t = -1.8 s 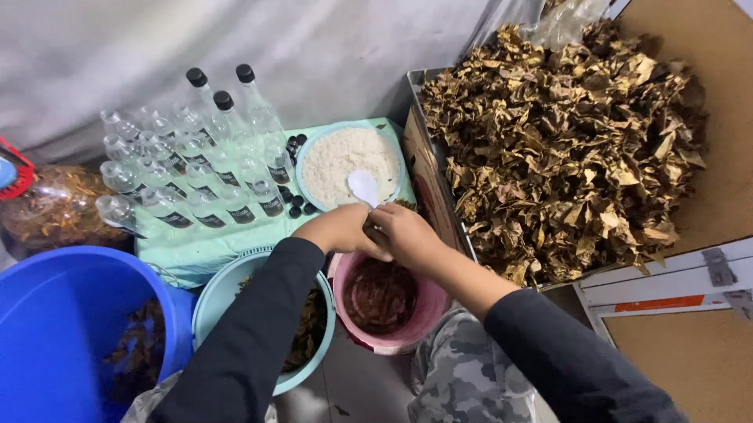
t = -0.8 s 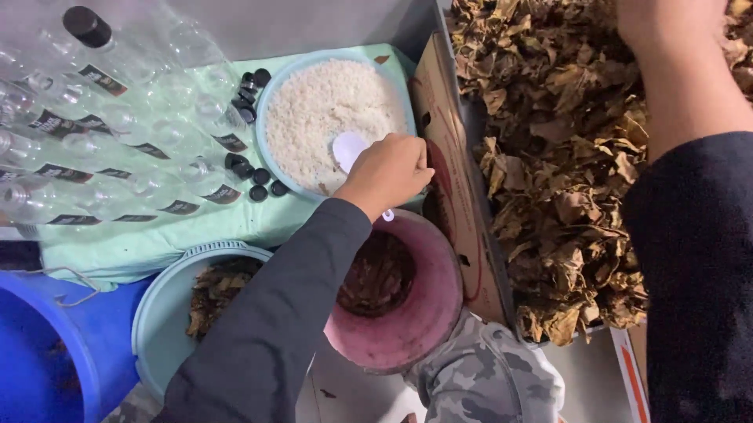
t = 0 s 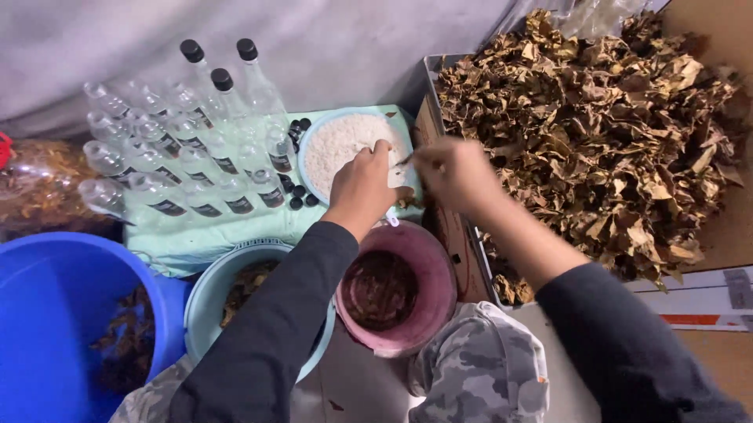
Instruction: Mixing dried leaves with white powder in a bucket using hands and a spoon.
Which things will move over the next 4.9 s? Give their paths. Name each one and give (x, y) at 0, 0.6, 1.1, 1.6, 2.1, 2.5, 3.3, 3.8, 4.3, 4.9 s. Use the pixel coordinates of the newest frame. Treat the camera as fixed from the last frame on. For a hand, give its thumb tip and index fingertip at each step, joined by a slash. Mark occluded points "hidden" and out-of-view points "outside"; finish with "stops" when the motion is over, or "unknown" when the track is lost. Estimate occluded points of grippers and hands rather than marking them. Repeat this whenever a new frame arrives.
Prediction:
handful of dried brown leaves: hidden (384, 179) (361, 206) (338, 233) (316, 258) (288, 287) (274, 287) (286, 288) (286, 289) (280, 286)
left hand: (397, 185)/(385, 160) (406, 196)/(388, 179) (393, 202)/(388, 213) (366, 219)/(366, 222) (298, 275)/(294, 241) (274, 305)/(270, 276) (270, 291)/(271, 289) (264, 299)/(277, 271) (267, 296)/(278, 277) (262, 312)/(280, 266)
right hand: (417, 161)/(412, 163) (403, 192)/(386, 186) (427, 200)/(430, 176) (432, 198)/(437, 198) (310, 267)/(308, 259) (277, 298)/(280, 293) (257, 316)/(254, 263) (278, 318)/(276, 268) (274, 315)/(266, 257) (276, 314)/(257, 316)

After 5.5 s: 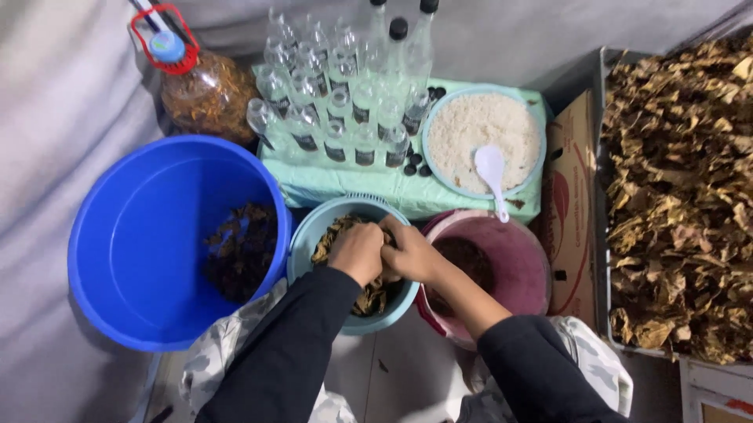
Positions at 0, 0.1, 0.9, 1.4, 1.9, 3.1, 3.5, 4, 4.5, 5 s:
handful of dried brown leaves: (387, 240) (386, 247) (384, 246) (386, 253) (387, 250) hidden hidden hidden (369, 241) (371, 241)
left hand: (374, 248)/(369, 260) (374, 248)/(369, 260) (369, 242)/(363, 259) (368, 244)/(368, 262) (375, 238)/(372, 237) (370, 248)/(367, 263) (362, 248)/(361, 252) (353, 245)/(347, 263) (350, 240)/(350, 237) (361, 243)/(356, 261)
right hand: (384, 250)/(377, 239) (382, 264)/(379, 245) (384, 262)/(388, 252) (386, 257)/(387, 247) (398, 244)/(393, 233) (391, 258)/(389, 255) (380, 257)/(380, 243) (370, 248)/(374, 253) (379, 245)/(376, 230) (380, 250)/(381, 251)

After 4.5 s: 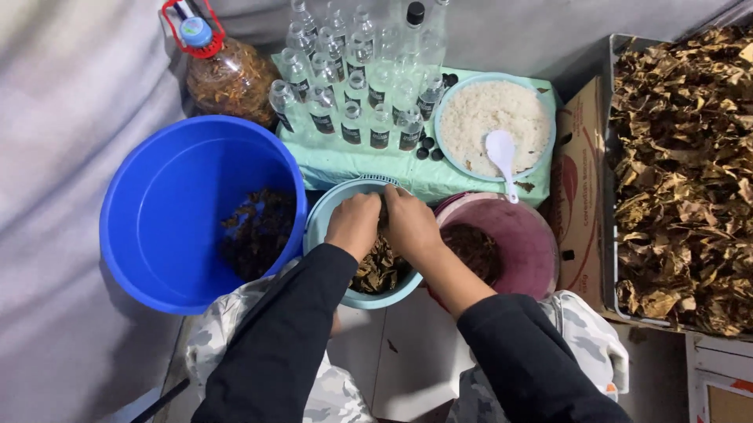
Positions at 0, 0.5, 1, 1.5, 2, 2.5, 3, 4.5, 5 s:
handful of dried brown leaves: (384, 214) (385, 215) (387, 215) (371, 218) (357, 220) (347, 207) hidden hidden hidden
left hand: (365, 213)/(365, 211) (375, 218)/(370, 235) (372, 212)/(372, 212) (360, 207)/(357, 224) (344, 206)/(344, 220) (344, 222)/(342, 235) (333, 224)/(330, 236) (714, 137)/(714, 70) (683, 163)/(679, 105)
right hand: (393, 218)/(390, 204) (393, 225)/(394, 226) (398, 222)/(394, 201) (379, 230)/(385, 230) (352, 223)/(356, 221) (350, 217)/(356, 224) (336, 221)/(325, 201) unknown

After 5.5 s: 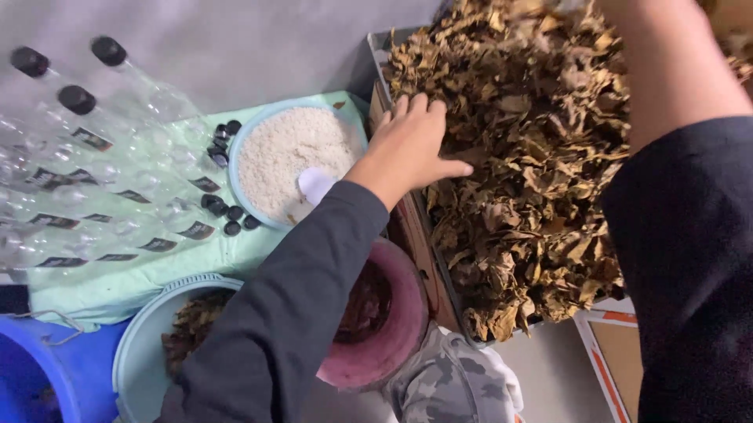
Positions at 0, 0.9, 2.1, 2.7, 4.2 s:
left hand: (466, 168)/(438, 112) (281, 316)/(278, 324) (398, 195)/(381, 204) (324, 261)/(291, 220) (380, 233)/(367, 238)

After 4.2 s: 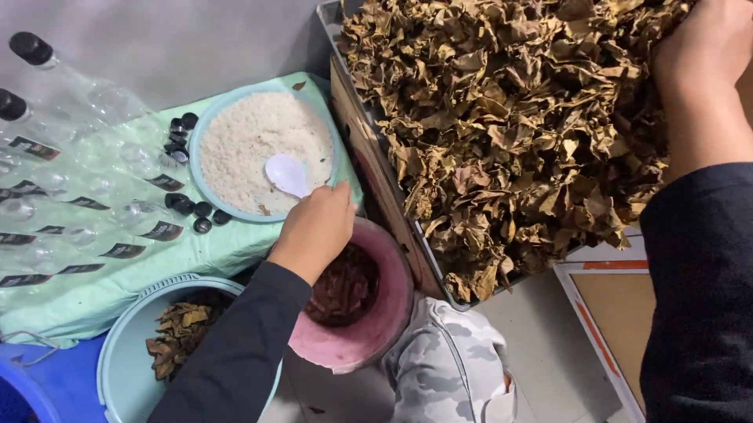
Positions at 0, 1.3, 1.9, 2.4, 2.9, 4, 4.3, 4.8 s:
handful of dried brown leaves: hidden hidden hidden hidden hidden (214, 313) (195, 320) (195, 337)
left hand: (352, 205)/(339, 212) (300, 253)/(309, 268) (321, 255)/(310, 265) (321, 259)/(314, 262) (305, 266)/(272, 247) (230, 334)/(203, 311) (183, 348)/(167, 340) (184, 344)/(184, 340)
right hand: (690, 31)/(693, 1) outside outside outside outside (216, 293)/(225, 286) (196, 309)/(201, 317) (194, 358)/(159, 304)

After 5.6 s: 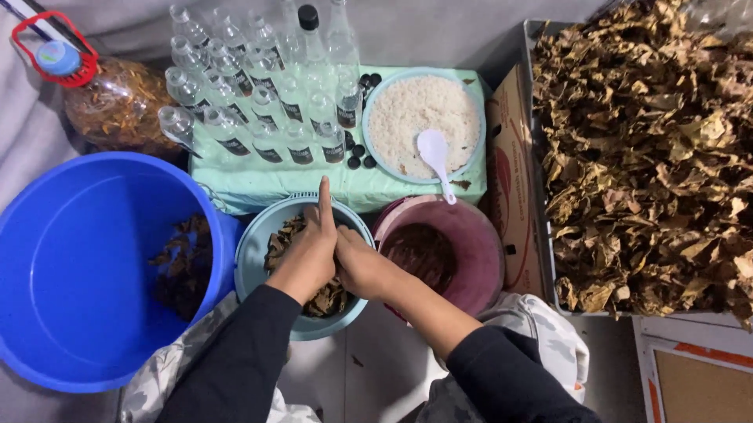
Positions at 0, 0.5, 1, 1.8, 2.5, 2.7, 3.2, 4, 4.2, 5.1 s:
left hand: (315, 252)/(328, 187) (315, 248)/(319, 244) (317, 258)/(312, 271) (321, 249)/(315, 250) (326, 253)/(320, 268) (321, 255)/(319, 245) (325, 249)/(321, 249) (323, 251)/(322, 248) (325, 251)/(322, 257) (326, 250)/(323, 261)
right hand: (343, 268)/(323, 235) (335, 251)/(335, 246) (334, 248)/(333, 248) (335, 265)/(340, 262) (342, 243)/(341, 254) (340, 254)/(341, 260) (346, 244)/(343, 245) (342, 244)/(342, 243) (347, 245)/(346, 249) (346, 253)/(345, 253)

